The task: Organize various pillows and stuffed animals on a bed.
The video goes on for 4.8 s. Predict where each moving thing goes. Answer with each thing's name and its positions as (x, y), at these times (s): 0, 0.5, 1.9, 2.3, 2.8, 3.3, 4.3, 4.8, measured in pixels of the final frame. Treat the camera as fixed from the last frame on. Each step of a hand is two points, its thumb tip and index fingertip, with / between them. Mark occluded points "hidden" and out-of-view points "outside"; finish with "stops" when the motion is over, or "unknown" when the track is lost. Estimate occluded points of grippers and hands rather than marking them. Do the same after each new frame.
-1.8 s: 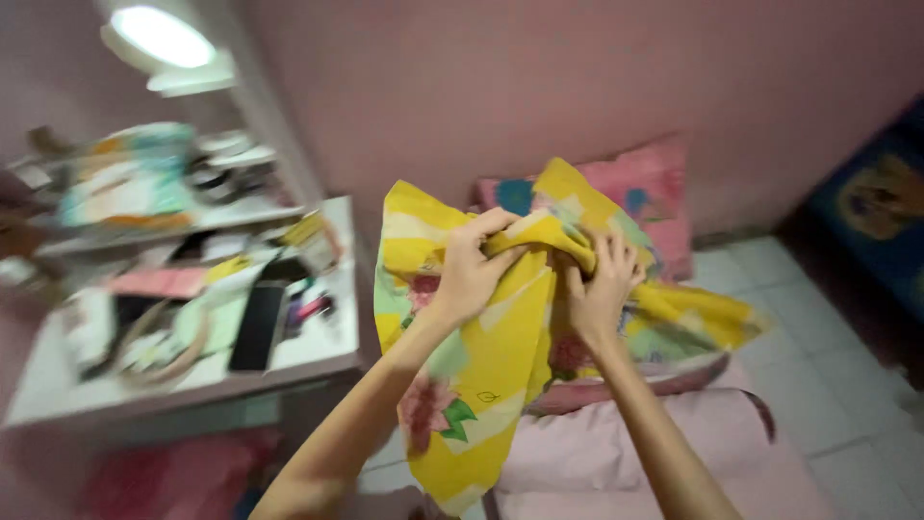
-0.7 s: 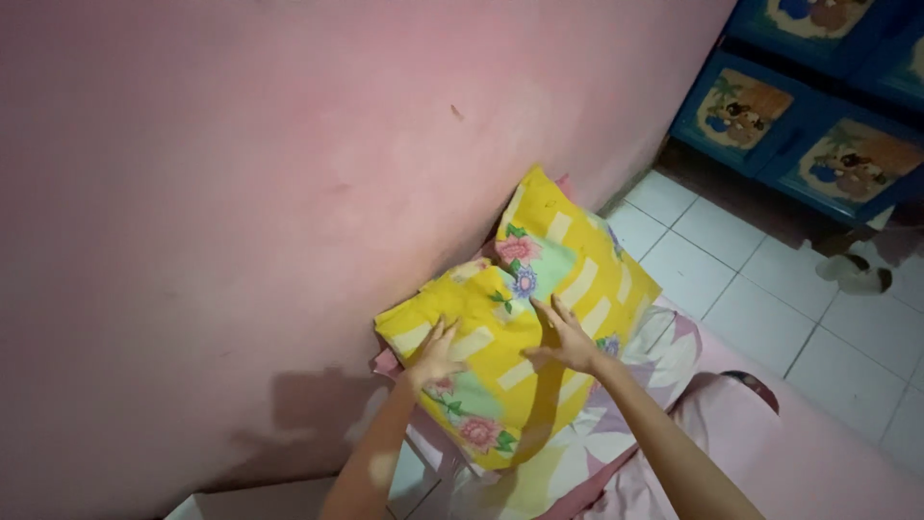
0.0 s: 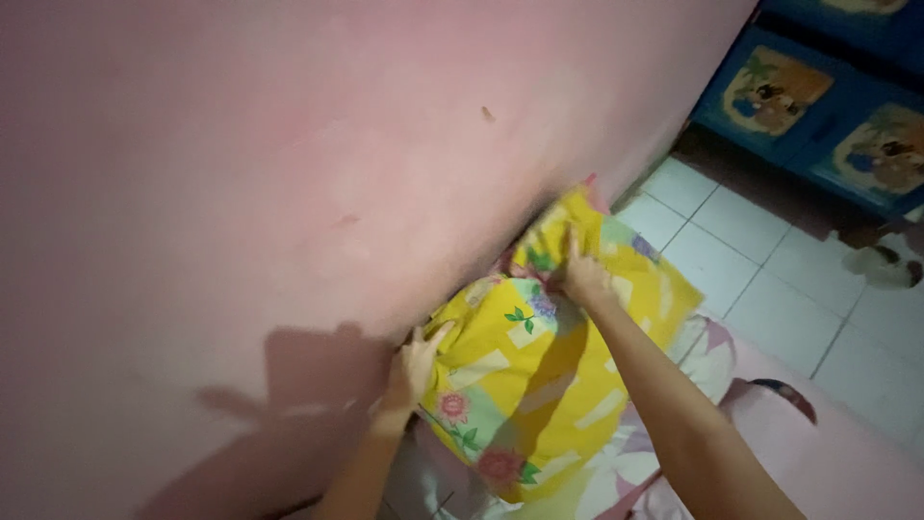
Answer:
yellow floral pillow: (549, 347) (551, 343) (480, 455) stops
left hand: (427, 354)/(447, 320) (423, 370)/(419, 331) outside outside outside outside unknown
right hand: (563, 274)/(577, 222) (590, 254)/(593, 215) outside outside outside outside outside outside

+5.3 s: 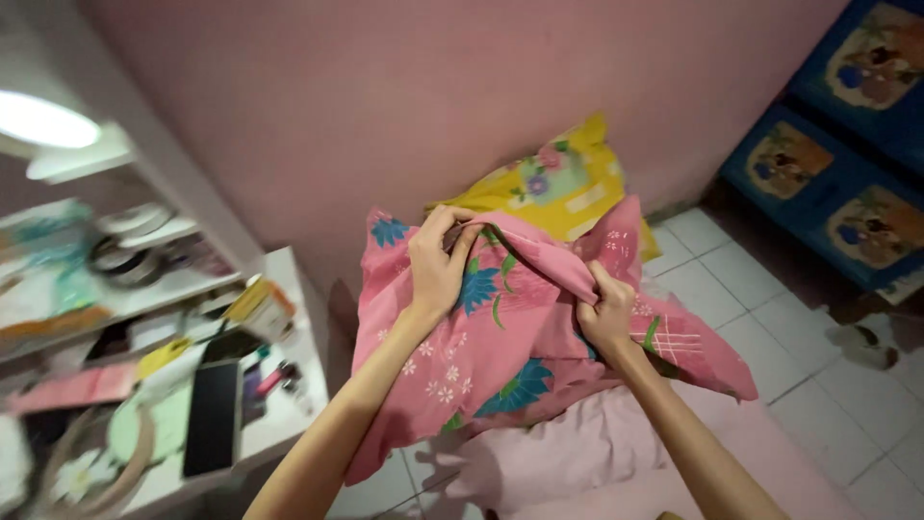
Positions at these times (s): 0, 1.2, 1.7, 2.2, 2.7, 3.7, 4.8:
pink pillow with blue flowers: (513, 318) (542, 253) (549, 269) (538, 256) (529, 240) stops
left hand: (478, 226)/(472, 219) (495, 234)/(500, 190) (491, 246)/(501, 192) (500, 251)/(520, 217) (536, 260)/(536, 253) outside outside
right hand: (585, 289)/(581, 275) (557, 198)/(581, 175) (551, 217)/(571, 183) (534, 237)/(554, 219) (558, 297)/(574, 278) outside outside

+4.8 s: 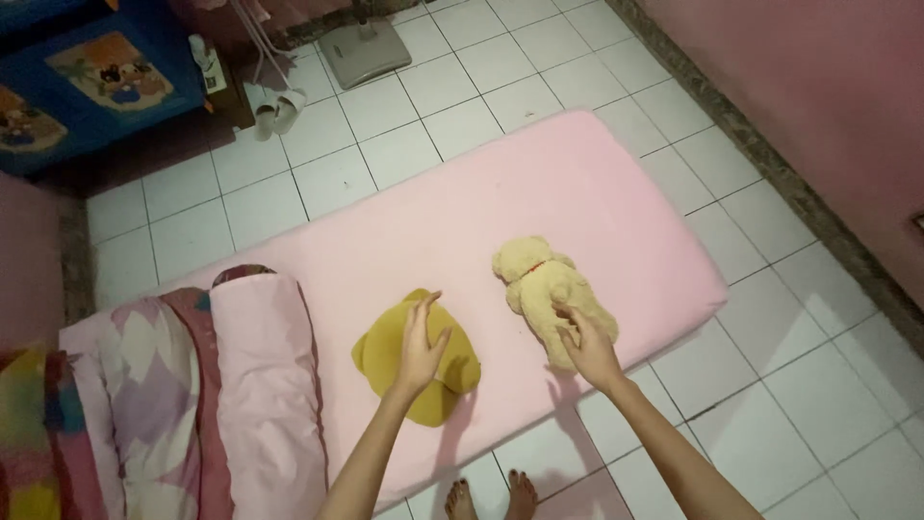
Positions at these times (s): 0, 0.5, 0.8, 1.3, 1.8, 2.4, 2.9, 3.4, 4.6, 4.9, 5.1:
yellow cat neck pillow: (411, 354) (411, 354) (418, 345) (420, 343) (364, 406) outside outside outside outside outside outside
cream teddy bear: (553, 299) (553, 299) (557, 293) (534, 318) (477, 373) (252, 437) (151, 492) outside outside outside outside
left hand: (447, 328)/(436, 295) (447, 339)/(434, 323) (451, 351)/(427, 344) (432, 347)/(438, 352) (378, 433)/(373, 404) outside outside outside outside outside outside
right hand: (558, 329)/(553, 302) (550, 314)/(552, 293) (544, 299)/(544, 278) (500, 323)/(502, 319) (400, 362)/(399, 370) outside outside outside outside outside outside

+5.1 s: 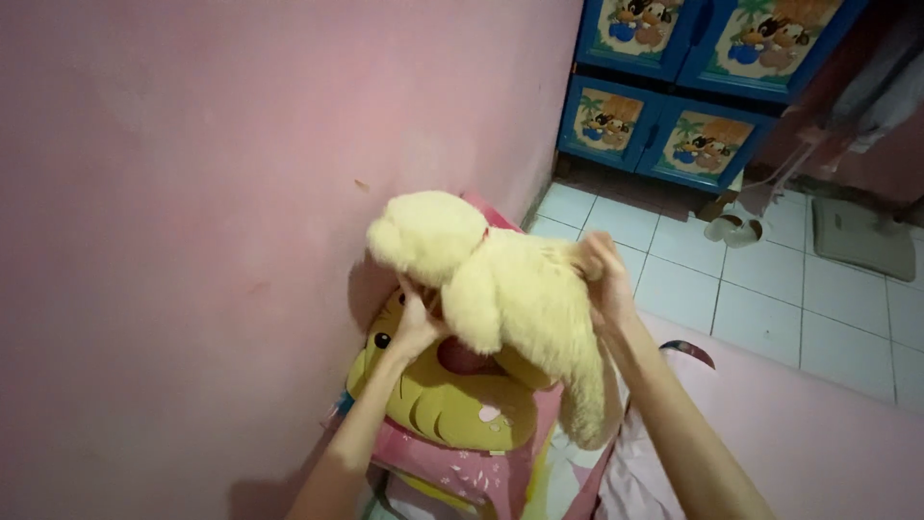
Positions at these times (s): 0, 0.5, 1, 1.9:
cream teddy bear: (505, 296) (487, 266) (487, 282) (525, 269)
left hand: (473, 320)/(436, 269) (470, 233)/(452, 179) (471, 272)/(473, 237) (561, 375)/(557, 333)
right hand: (598, 234)/(591, 242) (498, 214)/(500, 189) (492, 333)/(497, 275) (656, 438)/(647, 391)

